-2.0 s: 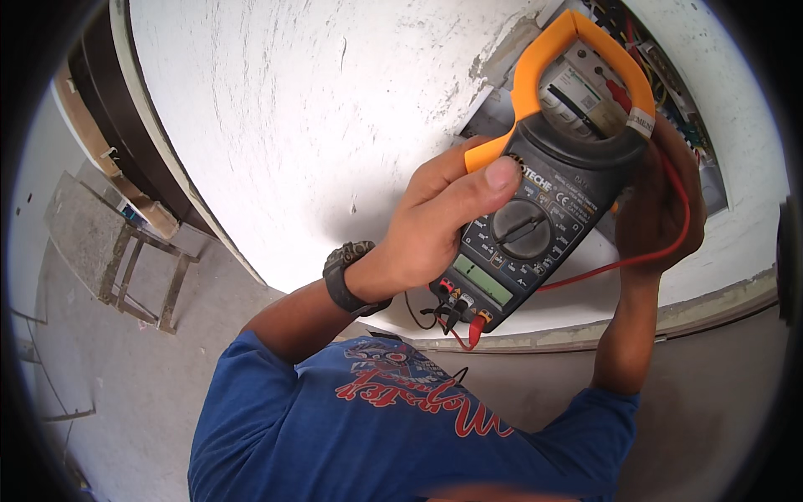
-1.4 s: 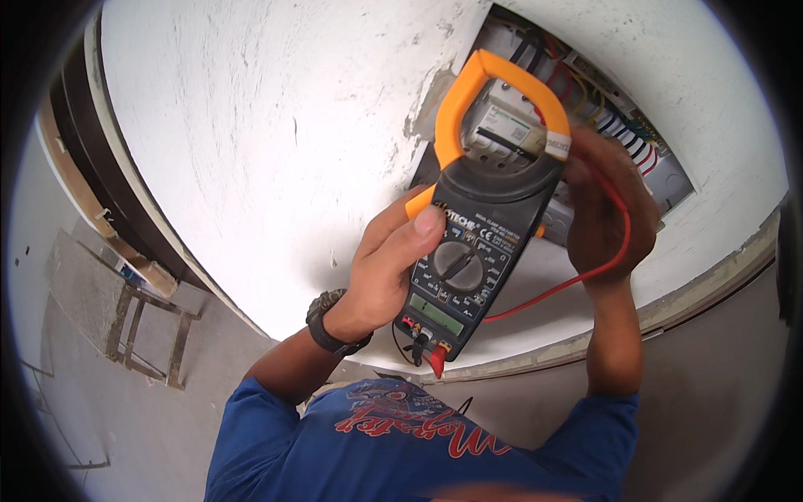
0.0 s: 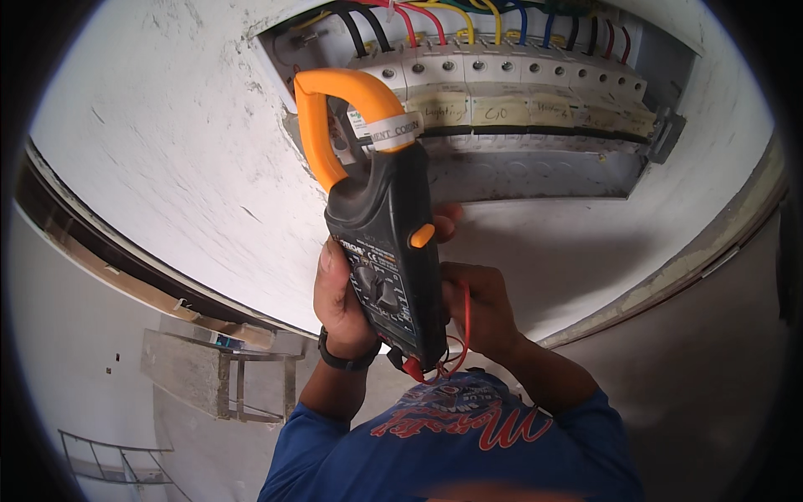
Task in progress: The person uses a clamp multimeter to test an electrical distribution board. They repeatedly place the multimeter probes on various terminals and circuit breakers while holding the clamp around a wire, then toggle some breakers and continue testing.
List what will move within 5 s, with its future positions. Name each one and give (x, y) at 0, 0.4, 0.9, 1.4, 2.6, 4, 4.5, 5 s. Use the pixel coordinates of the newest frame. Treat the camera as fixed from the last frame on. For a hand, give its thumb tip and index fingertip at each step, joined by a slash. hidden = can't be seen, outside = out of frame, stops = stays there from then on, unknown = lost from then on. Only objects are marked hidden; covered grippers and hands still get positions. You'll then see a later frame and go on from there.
orange and black clamp multimeter: (380, 226) (381, 225) (350, 281) (362, 303) (359, 320) (377, 265) (394, 260) (406, 256)
red test probe with lead: (462, 286) (470, 254) (460, 258) (465, 274) (509, 283) (483, 146) (456, 103) (466, 84)
black test probe with lead: hidden hidden (408, 218) (415, 220) (438, 250) (431, 181) (410, 190) (380, 204)
left hand: (299, 249)/(400, 187) (300, 253)/(397, 188) (288, 321)/(351, 246) (319, 349)/(356, 284) (284, 363)/(384, 283) (313, 314)/(379, 229) (340, 325)/(404, 224) (348, 325)/(389, 223)
right hand: (425, 289)/(410, 287) (416, 259)/(395, 262) (403, 255)/(388, 276) (405, 268)/(388, 290) (485, 317)/(497, 292) (483, 187)/(487, 150) (455, 137)/(456, 98) (469, 103)/(467, 76)

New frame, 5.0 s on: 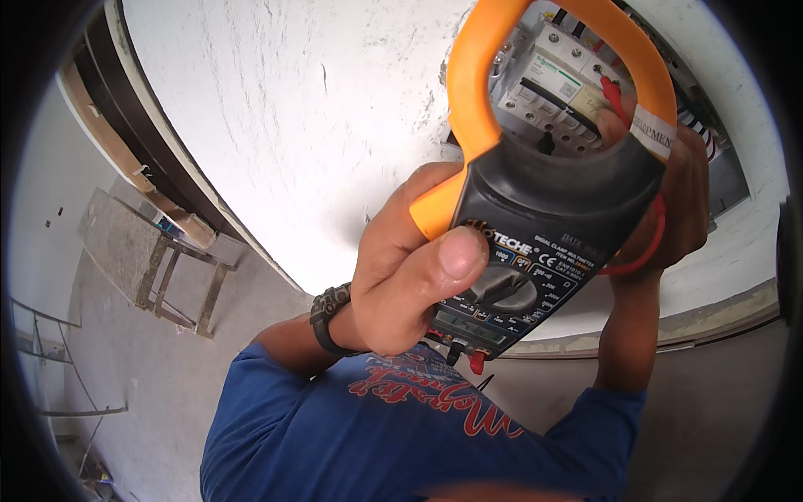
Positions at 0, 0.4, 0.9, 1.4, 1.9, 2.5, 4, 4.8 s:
orange and black clamp multimeter: (542, 201) (537, 198) (506, 196) (500, 200) (513, 224) (532, 228) (560, 230) (564, 225)
red test probe with lead: (619, 107) (615, 102) (608, 109) (620, 124) (631, 134) (631, 131) (630, 125) (631, 117)
black test probe with lead: (546, 144) (552, 147) (547, 151) (545, 152) (556, 173) (558, 175) (563, 171) (569, 167)
left hand: (459, 239)/(512, 164) (464, 235)/(507, 170) (446, 234)/(477, 168) (441, 237)/(469, 175) (459, 267)/(479, 191) (483, 264)/(499, 192) (489, 261)/(523, 206) (502, 250)/(537, 196)
right hand: (608, 119)/(626, 103) (596, 121)/(622, 108) (578, 124)/(618, 110) (589, 149)/(634, 130) (601, 158)/(643, 144) (598, 154)/(641, 138) (618, 141)/(642, 121) (620, 132)/(640, 117)

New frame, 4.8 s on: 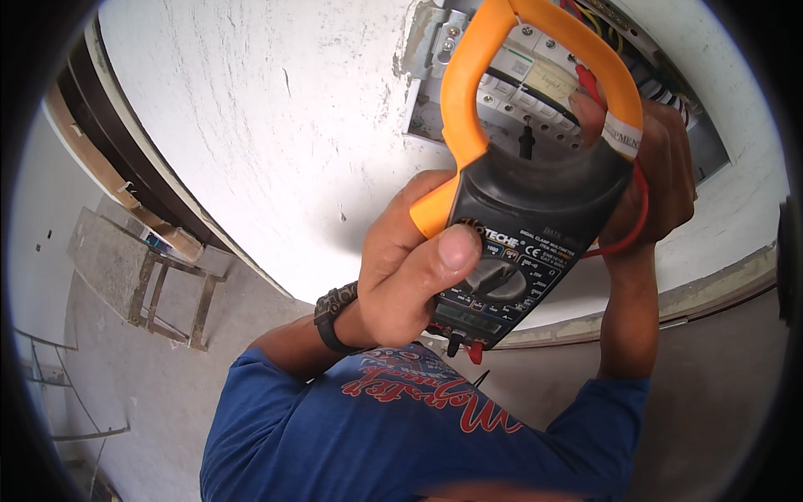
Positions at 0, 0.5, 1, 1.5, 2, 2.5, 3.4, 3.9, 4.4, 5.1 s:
orange and black clamp multimeter: (527, 201) (529, 201) (494, 206) (507, 235) (523, 222) (512, 224) (510, 223) (497, 231) (506, 248) (536, 234)
red test probe with lead: (592, 90) (591, 89) (603, 118) (618, 122) (616, 120) (603, 109) (600, 108) (609, 134) (616, 120) (621, 119)
black test probe with lead: (527, 143) (527, 144) (520, 153) (528, 178) (535, 169) (535, 170) (531, 176) (527, 188) (531, 203) (547, 181)
left hand: (462, 230)/(499, 176) (468, 230)/(498, 176) (434, 249)/(460, 179) (450, 280)/(470, 207) (472, 267)/(490, 200) (470, 262)/(488, 198) (463, 262)/(483, 198) (457, 273)/(483, 203) (461, 292)/(482, 224) (487, 277)/(508, 217)
right hand: (584, 107)/(601, 89) (574, 110)/(594, 89) (573, 136)/(612, 120) (593, 144)/(625, 124) (593, 147)/(625, 126) (578, 134)/(612, 118) (572, 126)/(611, 114) (572, 159)/(619, 140) (585, 138)/(625, 127) (602, 153)/(627, 123)

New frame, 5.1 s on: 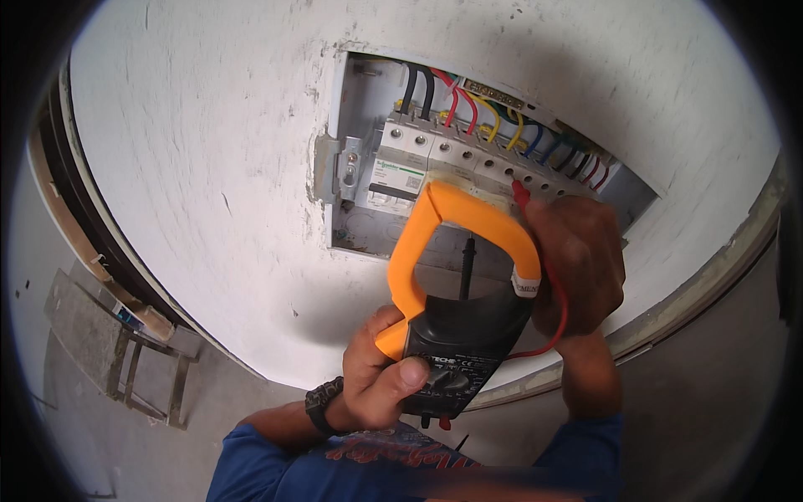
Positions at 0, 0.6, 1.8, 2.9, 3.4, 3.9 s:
orange and black clamp multimeter: (460, 319) (469, 317) (461, 309) (428, 329) (452, 329) (462, 323)
red test probe with lead: (523, 201) (522, 200) (521, 198) (506, 198) (509, 194) (512, 194)
black test probe with lead: (467, 269) (469, 268) (471, 262) (442, 279) stops
left hand: (413, 367)/(437, 305) (422, 363)/(446, 307) (416, 346)/(435, 285) (381, 378)/(408, 303) (401, 380)/(416, 318) (408, 378)/(420, 315)
right hand: (507, 239)/(530, 204) (497, 231)/(530, 207) (512, 224)/(527, 209) (482, 228)/(516, 204) (484, 224)/(519, 206) (496, 224)/(526, 199)

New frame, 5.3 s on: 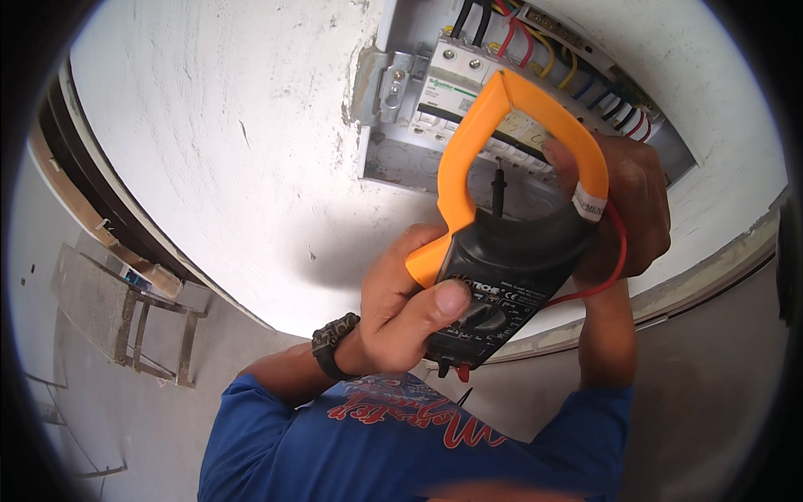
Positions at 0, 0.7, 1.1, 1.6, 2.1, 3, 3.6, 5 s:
orange and black clamp multimeter: (506, 248) (481, 246) (465, 288) (491, 285) (497, 270) (502, 260) (505, 257) (509, 252)
red test probe with lead: (558, 147) (560, 137) (608, 191) (607, 193) (594, 175) (590, 157) (588, 153) (586, 148)
black test probe with lead: (498, 193) (495, 195) (491, 250) (518, 244) (515, 223) (525, 218) (530, 213) (528, 205)
left hand: (452, 288)/(471, 235) (437, 282)/(455, 226) (421, 337)/(428, 254) (471, 334)/(477, 254) (466, 310)/(473, 247) (476, 300)/(489, 240) (479, 299)/(506, 241) (478, 284)/(484, 221)
right hand: (553, 153)/(578, 133) (543, 166)/(575, 149) (577, 225)/(615, 205) (582, 224)/(615, 207) (573, 211)/(603, 190) (569, 182)/(605, 164) (560, 177)/(599, 163) (572, 175)/(599, 161)

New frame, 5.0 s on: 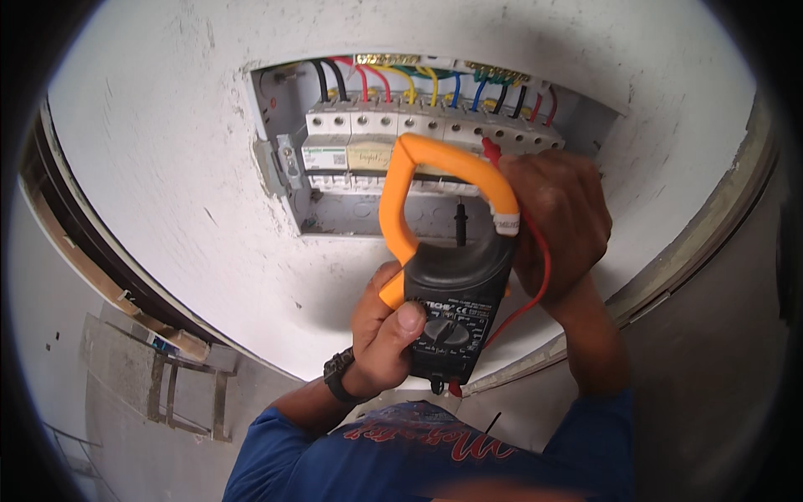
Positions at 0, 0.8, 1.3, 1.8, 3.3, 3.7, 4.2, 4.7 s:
orange and black clamp multimeter: (452, 272) (466, 260) (467, 259) (469, 260) (464, 261) (465, 260) (457, 318) (410, 370)
red test probe with lead: (494, 157) (499, 159) (500, 159) (501, 160) (501, 160) (499, 163) (547, 214) (510, 343)
black test probe with lead: (460, 226) (461, 219) (463, 217) (465, 218) (465, 219) (467, 218) (470, 270) (413, 337)
left hand: (410, 306)/(434, 249) (419, 292)/(446, 243) (425, 290)/(450, 249) (424, 290)/(449, 251) (416, 293)/(445, 237) (416, 293)/(444, 239) (409, 358)/(428, 287) (375, 397)/(387, 356)
right hand: (491, 186)/(506, 165) (499, 178)/(507, 158) (501, 187)/(505, 160) (498, 191)/(502, 160) (502, 183)/(510, 158) (504, 181)/(508, 161) (540, 261)/(565, 224) (521, 362)/(518, 345)

